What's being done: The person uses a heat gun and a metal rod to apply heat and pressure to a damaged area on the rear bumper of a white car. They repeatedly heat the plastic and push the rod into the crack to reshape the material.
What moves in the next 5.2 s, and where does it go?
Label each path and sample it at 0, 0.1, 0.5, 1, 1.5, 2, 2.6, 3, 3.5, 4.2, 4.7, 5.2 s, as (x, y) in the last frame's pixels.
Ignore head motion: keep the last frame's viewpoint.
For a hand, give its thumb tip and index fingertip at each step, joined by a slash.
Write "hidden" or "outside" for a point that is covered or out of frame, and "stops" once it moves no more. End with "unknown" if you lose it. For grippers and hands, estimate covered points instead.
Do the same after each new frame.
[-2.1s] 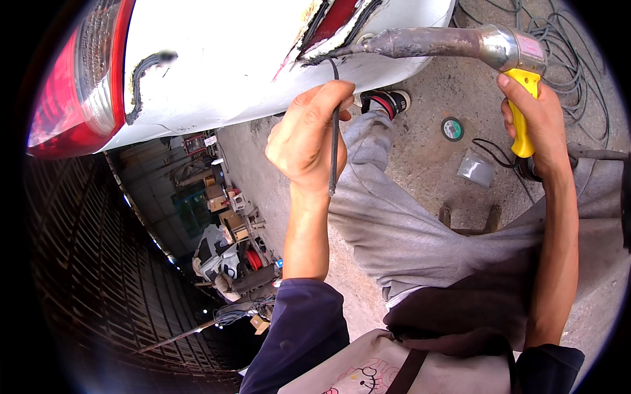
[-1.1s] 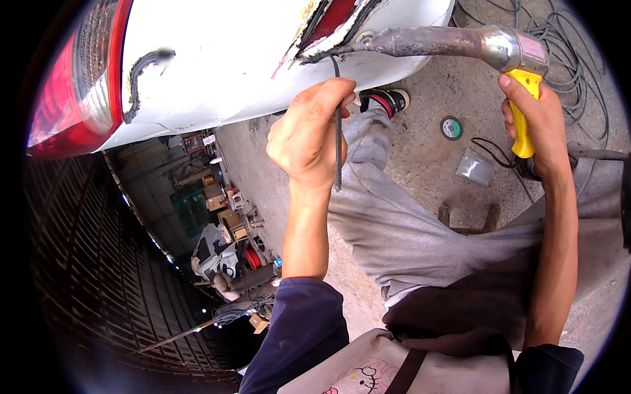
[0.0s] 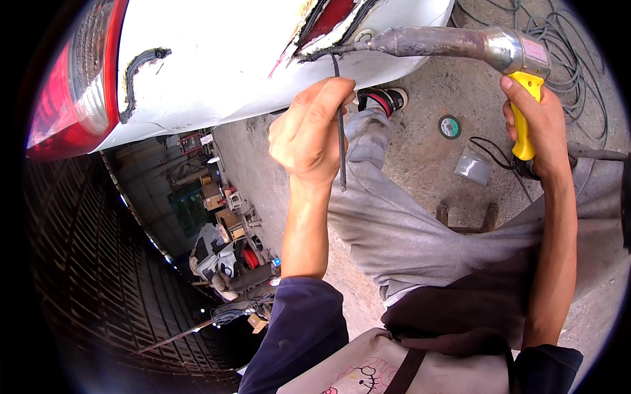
heat gun with yellow handle: hidden hidden (498, 47) (499, 47) (500, 48) (500, 47) (500, 46) (500, 47) (503, 47) (611, 113) (559, 180) (534, 148)
thin black rod: (341, 121) (341, 122) (341, 121) (343, 120) (344, 118) (343, 116) (343, 114) (343, 113) (344, 114) (417, 49) (426, 39) (423, 35)

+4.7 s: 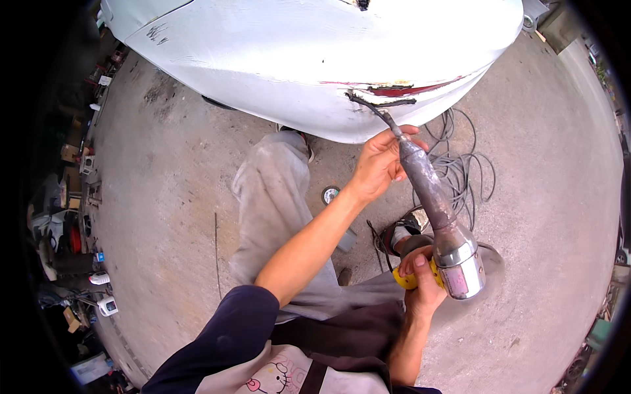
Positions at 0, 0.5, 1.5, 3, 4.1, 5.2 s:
heat gun with yellow handle: (451, 239) (438, 220) (426, 226) (431, 230) (420, 214) (447, 181)
thin black rod: (397, 132) (396, 128) (399, 124) (400, 126) hidden (357, 163)
left hand: (404, 138)/(416, 133) (413, 143)/(419, 133) (413, 134)/(418, 125) (407, 131)/(411, 123) (404, 161)/(406, 152) (363, 178)/(367, 171)
right hand: (419, 256)/(420, 254) (407, 237)/(405, 244) (397, 234)/(398, 240) (395, 242)/(401, 236) (394, 228)/(395, 230) (423, 205)/(424, 203)

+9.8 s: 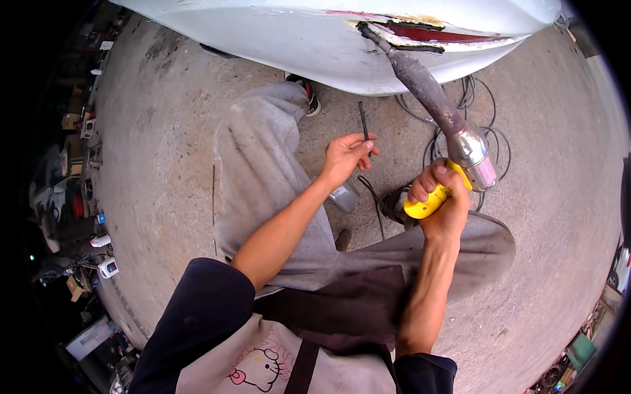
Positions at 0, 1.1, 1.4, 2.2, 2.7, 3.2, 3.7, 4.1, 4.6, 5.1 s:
heat gun with yellow handle: (463, 143) (459, 150) (458, 152) (389, 155) (354, 156) (402, 132) (454, 106) (466, 102) (470, 96) (474, 95)
thin black rod: hidden (365, 129) (364, 129) (167, 132) (160, 140) (167, 144) (171, 154) stops

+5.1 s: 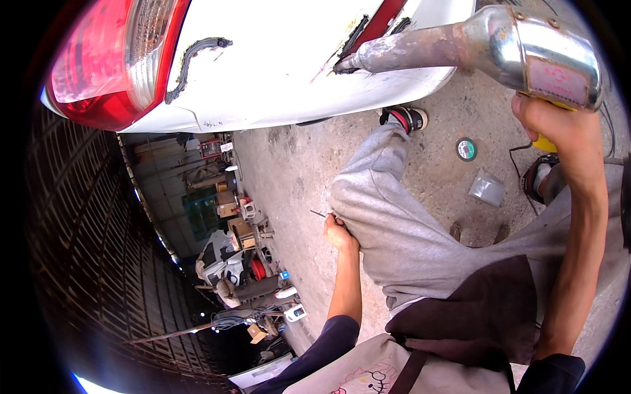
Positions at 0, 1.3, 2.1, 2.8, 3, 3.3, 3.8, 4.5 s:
heat gun with yellow handle: (491, 43) (505, 46) (502, 39) (503, 12) (501, 7) (503, 8) (511, 14) (532, 50)
right hand: (519, 99)/(522, 105) (536, 114)/(534, 106) (530, 103)/(526, 95) (526, 60)/(524, 63) (529, 58)/(525, 59) (532, 59)/(528, 59) (540, 68)/(535, 66) (537, 80)/(532, 78)

